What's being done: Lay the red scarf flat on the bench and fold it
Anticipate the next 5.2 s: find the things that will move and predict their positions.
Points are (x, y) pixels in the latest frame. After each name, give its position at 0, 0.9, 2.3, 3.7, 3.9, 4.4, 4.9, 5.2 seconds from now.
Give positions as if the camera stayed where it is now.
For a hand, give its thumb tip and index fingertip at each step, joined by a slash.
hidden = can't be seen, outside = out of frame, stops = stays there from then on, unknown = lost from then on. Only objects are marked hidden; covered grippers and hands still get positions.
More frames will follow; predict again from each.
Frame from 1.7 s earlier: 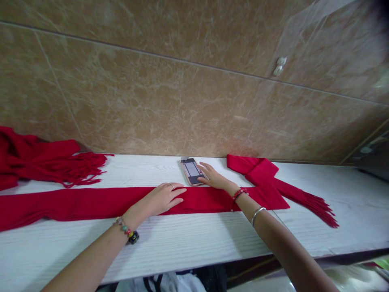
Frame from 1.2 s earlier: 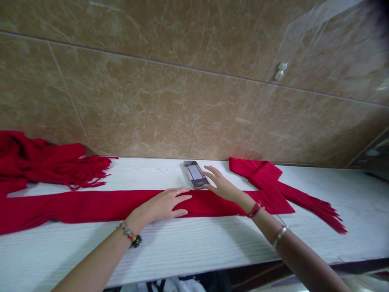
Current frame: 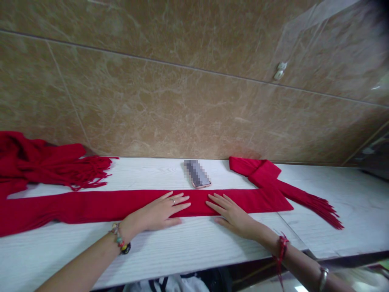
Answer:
left hand: (182, 221)/(192, 204) (180, 218)/(188, 201) (177, 211)/(182, 196) (181, 213)/(187, 197) (178, 207)/(182, 191) (180, 212)/(185, 192) (182, 216)/(187, 200) (181, 211)/(186, 195)
right hand: (214, 217)/(205, 202) (208, 210)/(198, 197) (218, 202)/(211, 190) (213, 192)/(208, 181) (200, 181)/(198, 172) (205, 183)/(202, 172) (206, 213)/(198, 197) (211, 197)/(206, 184)

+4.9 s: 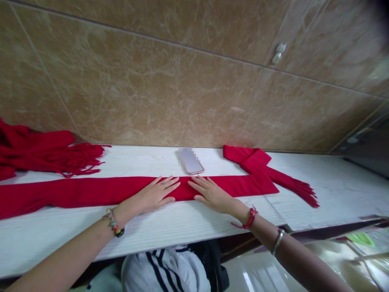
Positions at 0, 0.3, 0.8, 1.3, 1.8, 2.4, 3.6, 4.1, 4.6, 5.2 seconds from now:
left hand: (176, 199)/(181, 185) (175, 195)/(180, 180) (175, 199)/(182, 183) (175, 197)/(183, 186) (173, 196)/(181, 184) (172, 196)/(179, 184) (177, 197)/(186, 194) (193, 190)/(200, 192) (194, 192)/(197, 194) (178, 178)/(179, 169)
right hand: (198, 196)/(191, 182) (203, 182)/(199, 170) (214, 187)/(208, 174) (211, 177)/(207, 167) (203, 175)/(199, 165) (203, 191)/(196, 180) (234, 194)/(225, 186) (247, 190)/(239, 189) (249, 189)/(243, 191) (197, 176)/(194, 167)

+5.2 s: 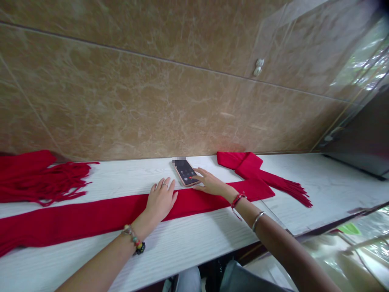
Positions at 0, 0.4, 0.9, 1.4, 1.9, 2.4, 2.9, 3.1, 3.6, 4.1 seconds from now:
left hand: (175, 192)/(175, 183) (175, 193)/(172, 183) (175, 193)/(172, 184) (175, 193)/(172, 186) (175, 193)/(173, 187) (175, 194)/(173, 188) (179, 195)/(180, 187) (189, 208)/(196, 198) (189, 210)/(197, 200) (188, 204)/(195, 204)
right hand: (194, 188)/(191, 179) (191, 185)/(188, 174) (189, 179)/(188, 171) (188, 179)/(186, 170) (187, 181)/(184, 175) (189, 178)/(187, 171) (202, 182)/(198, 171) (208, 202)/(202, 188) (254, 194)/(248, 184) (248, 200)/(240, 196)

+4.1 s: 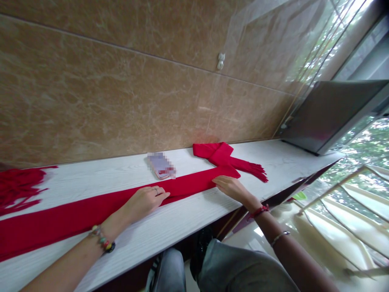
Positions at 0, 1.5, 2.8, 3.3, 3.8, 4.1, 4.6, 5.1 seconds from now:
left hand: (161, 197)/(169, 196) (162, 197)/(171, 198) (194, 190)/(197, 192) (192, 193)/(208, 192) (192, 192)/(206, 192) (192, 193)/(206, 192) (193, 192)/(206, 192) (189, 188)/(199, 185)
right hand: (218, 184)/(212, 183) (213, 182)/(210, 186) (224, 180)/(219, 182) (226, 180)/(220, 182) (221, 182)/(217, 184) (227, 179)/(225, 184) (226, 182)/(221, 179) (217, 182)/(214, 184)

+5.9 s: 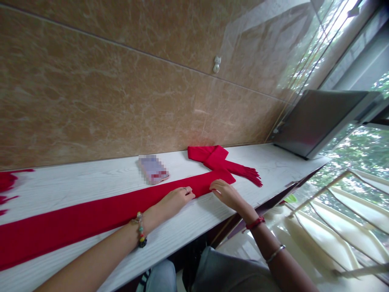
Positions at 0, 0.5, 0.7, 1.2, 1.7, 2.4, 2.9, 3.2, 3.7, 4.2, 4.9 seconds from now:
long flat red scarf: (88, 219) (88, 219) (88, 219) (88, 219) (94, 216) (97, 215) (96, 215) (89, 218) (82, 227) stops
left hand: (186, 199)/(196, 199) (180, 198)/(196, 190) (183, 196)/(195, 195) (184, 199)/(196, 199) (210, 198)/(209, 192) (209, 199)/(214, 192) (209, 199)/(214, 193) (209, 198)/(205, 183) (190, 207)/(186, 190) (142, 227)/(149, 206) (132, 219)/(138, 200)
right hand: (212, 190)/(208, 191) (213, 189)/(208, 190) (212, 188)/(211, 192) (216, 189)/(211, 192) (235, 186)/(224, 181) (237, 180)/(230, 179) (237, 179)/(231, 180) (210, 181)/(206, 173) (205, 180)/(203, 170) (175, 196)/(171, 185) (149, 213)/(144, 195)

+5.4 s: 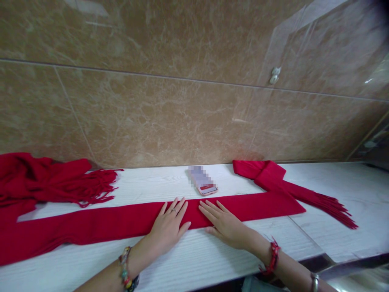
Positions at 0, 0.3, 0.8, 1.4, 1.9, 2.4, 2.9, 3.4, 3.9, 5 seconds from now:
long flat red scarf: (150, 219) (150, 219) (150, 219) (150, 219) (150, 219) (150, 219) (150, 219) (150, 219) (150, 219) (163, 213)
left hand: (189, 223)/(188, 205) (188, 224)/(187, 204) (185, 223)/(185, 204) (217, 221)/(216, 204) (217, 221)/(216, 204) (214, 221)/(215, 203) (214, 220)/(215, 204) (214, 220)/(215, 204) (214, 219)/(216, 205) (270, 208)/(276, 205)
right hand: (204, 231)/(197, 207) (206, 222)/(201, 202) (227, 214)/(223, 198) (252, 208)/(246, 195) (237, 212)/(231, 198) (252, 204)/(246, 191) (276, 205)/(267, 195) (256, 212)/(248, 196) (296, 213)/(284, 202) (308, 207)/(295, 203)

